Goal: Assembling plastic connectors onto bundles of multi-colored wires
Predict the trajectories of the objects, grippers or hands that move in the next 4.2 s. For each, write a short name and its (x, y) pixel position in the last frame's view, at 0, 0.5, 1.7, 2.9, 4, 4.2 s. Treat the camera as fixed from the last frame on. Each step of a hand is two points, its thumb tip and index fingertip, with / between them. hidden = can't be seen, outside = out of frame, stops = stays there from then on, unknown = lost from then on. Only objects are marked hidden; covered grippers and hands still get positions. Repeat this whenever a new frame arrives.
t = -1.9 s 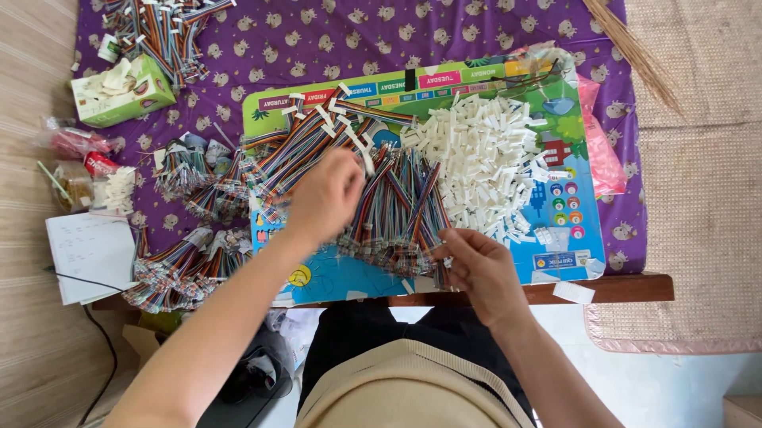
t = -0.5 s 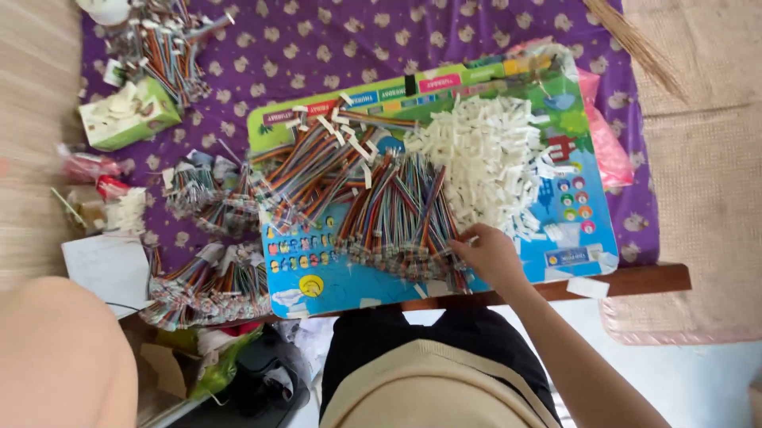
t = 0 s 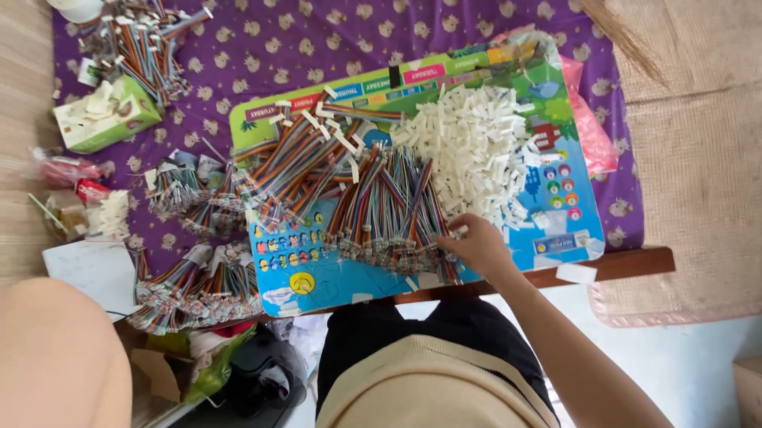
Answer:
multi-colored wire bundle: (433, 204) (467, 209) (432, 179) (417, 273) (411, 270) (415, 280)
left hand: (114, 178)/(143, 172) (450, 216)/(455, 225) (454, 190)/(462, 192) (459, 240)/(459, 244) (447, 235)/(449, 238) (450, 236)/(455, 241)
right hand: (432, 234)/(448, 226) (489, 237)/(489, 244) (452, 243)/(451, 248) (450, 202)/(447, 222) (461, 206)/(440, 215) (447, 207)/(434, 215)

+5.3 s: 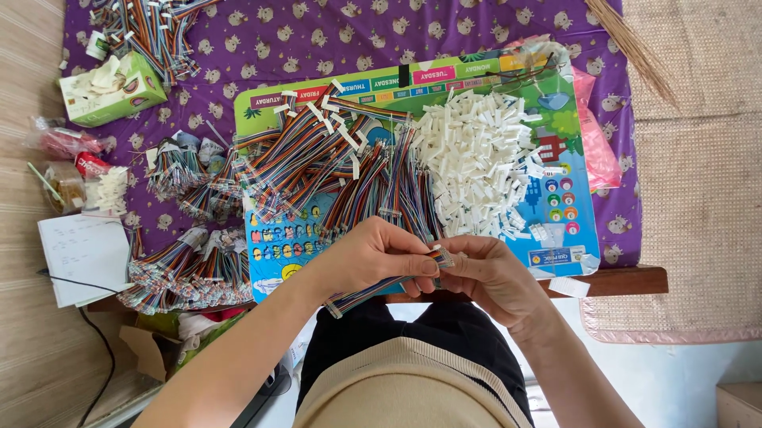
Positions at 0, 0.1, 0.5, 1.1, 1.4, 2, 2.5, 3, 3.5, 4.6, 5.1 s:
multi-colored wire bundle: (383, 283) (381, 283) (380, 278) (368, 281) (367, 279) (365, 279) (364, 280) (363, 281) (363, 287) (393, 265) (395, 263)
white plastic connector: (441, 252) (439, 254) (443, 262) (444, 268) (443, 268) (443, 267) (441, 272) (439, 271) (435, 263) (428, 266) (428, 263)
left hand: (437, 270)/(441, 274) (434, 272)/(438, 276) (436, 275)/(439, 280) (426, 285)/(426, 291) (426, 281)/(425, 288) (426, 282)/(426, 288) (425, 285)/(426, 289) (424, 279)/(431, 284) (425, 271)/(422, 285) (419, 271)/(415, 292) (417, 267)/(410, 287)
right hand: (440, 259)/(431, 248) (440, 257)/(430, 250) (445, 268)/(434, 256) (452, 268)/(435, 251) (450, 270)/(434, 252) (453, 271)/(436, 254) (451, 273)/(436, 257) (444, 273)/(437, 260) (433, 263)/(431, 257) (422, 267)/(421, 259) (422, 262)/(421, 252)

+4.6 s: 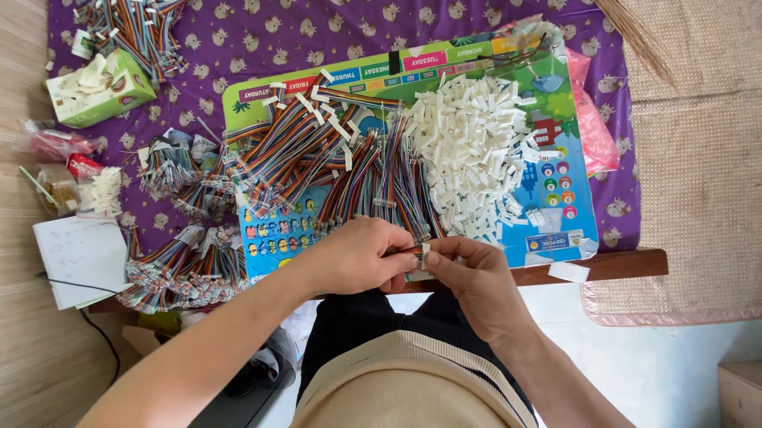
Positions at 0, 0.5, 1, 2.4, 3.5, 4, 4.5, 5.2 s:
multi-colored wire bundle: (391, 254) (393, 253) (391, 249) (377, 284) (382, 295) (386, 286) (283, 149) hidden
white plastic connector: (426, 254) (426, 252) (424, 245) (427, 249) (436, 242) (432, 242) (316, 109) hidden
multi-colored wire bundle: hidden hidden hidden hidden hidden hidden (419, 208) (448, 258)
left hand: (416, 259)/(413, 281) (415, 256)/(408, 277) (409, 251)/(400, 262) (409, 248)/(420, 255) (427, 251)/(417, 260) (427, 242)/(420, 253) (326, 125)/(324, 112) (449, 261)/(475, 277)
right hand: (420, 256)/(420, 248) (420, 251)/(419, 240) (423, 248)/(418, 240) (429, 249)/(424, 245) (445, 247)/(436, 238) (440, 245)/(432, 238) (409, 239)/(432, 232) (469, 297)/(452, 317)

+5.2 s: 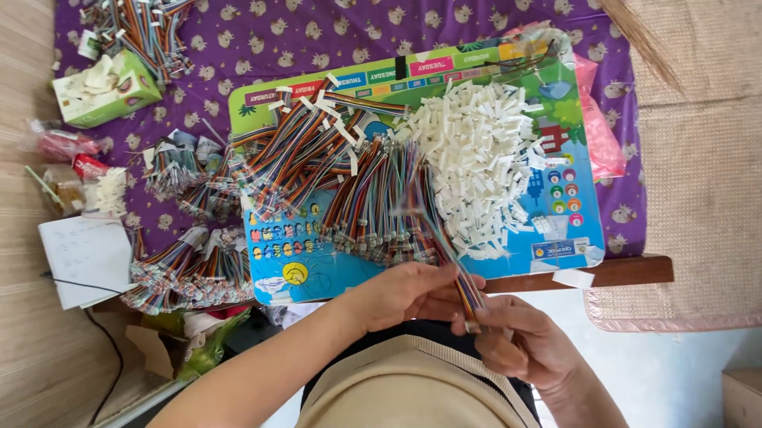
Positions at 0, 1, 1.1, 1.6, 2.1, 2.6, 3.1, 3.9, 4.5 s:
multi-colored wire bundle: (452, 267) (446, 243) (437, 247) (433, 302) (422, 299) (421, 295) (413, 298) (409, 307) (408, 309)
left hand: (454, 272)/(479, 287) (462, 241)/(473, 248) (441, 211)/(455, 217) (484, 274)/(477, 282) (470, 272)/(474, 268) (463, 269)/(468, 266) (464, 270)/(467, 269) (462, 279)/(468, 275) (462, 282)/(466, 285)
right hand: (473, 307)/(456, 327) (449, 303)/(437, 319) (448, 307)/(432, 321) (475, 231)/(464, 249) (470, 235)/(459, 251) (481, 230)/(470, 265) (481, 231)/(465, 274) (484, 246)/(462, 269) (469, 249)/(453, 254)

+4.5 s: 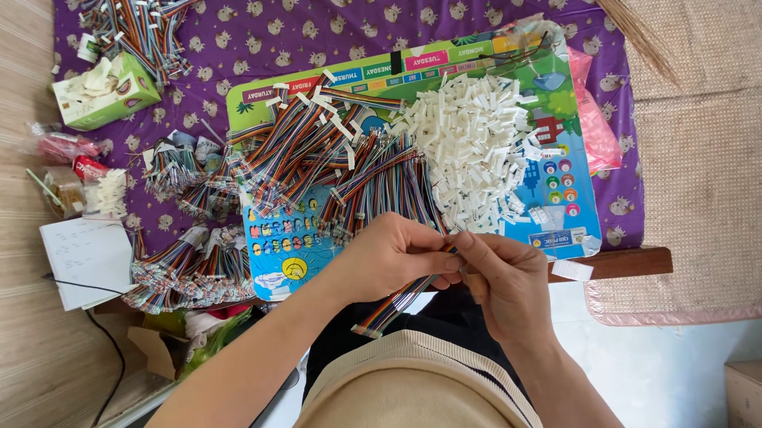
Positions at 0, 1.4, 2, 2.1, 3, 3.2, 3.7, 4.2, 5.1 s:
multi-colored wire bundle: (405, 295) (382, 300) (367, 292) (366, 290) (365, 290) (365, 291) (363, 290) (365, 289) (369, 293)
left hand: (458, 267)/(462, 269) (437, 296)/(442, 304) (429, 300)/(419, 309) (427, 297)/(419, 309) (426, 297)/(417, 308) (425, 300)/(418, 309) (425, 299)/(414, 306) (427, 298)/(420, 305) (429, 302)/(421, 305)
right hand: (464, 234)/(448, 240) (448, 286)/(436, 258) (452, 285)/(440, 281) (452, 285)/(441, 281) (451, 289)/(437, 280) (450, 290)/(437, 283) (450, 290)/(439, 272) (451, 291)/(444, 289) (451, 296)/(448, 295)

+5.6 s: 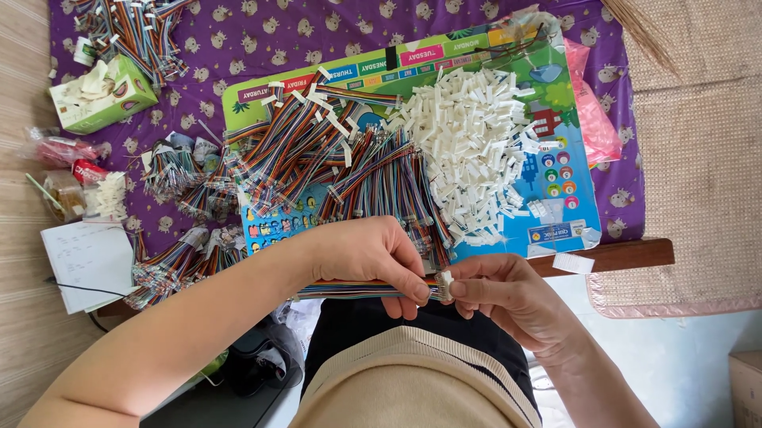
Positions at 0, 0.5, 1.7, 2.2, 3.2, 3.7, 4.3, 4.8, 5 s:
multi-colored wire bundle: (367, 289) (368, 290) (368, 288) (373, 291) (396, 260) (389, 268) (350, 240) (272, 153) (272, 153)
white plastic connector: (445, 285) (446, 283) (444, 281) (444, 268) (434, 261) (426, 268) (397, 235) (314, 137) (314, 137)
multi-colored wire bundle: (373, 170) (373, 170) (373, 170) (373, 170) (373, 170) (373, 170) (373, 170) (379, 171) (404, 192)
left hand: (428, 298)/(421, 304) (428, 299)/(420, 305) (429, 295)/(423, 303) (430, 287)/(425, 296) (417, 266)/(401, 282) (409, 273)/(403, 293) (379, 233)/(374, 246) (365, 199)/(357, 205) (412, 236)/(403, 231)
right hand: (452, 290)/(442, 281) (452, 289)/(443, 282) (448, 291)/(439, 282) (446, 278)/(440, 271) (437, 267)/(433, 255) (427, 277)/(423, 264) (419, 266)/(415, 249) (418, 237)/(403, 236) (415, 222)/(400, 230)

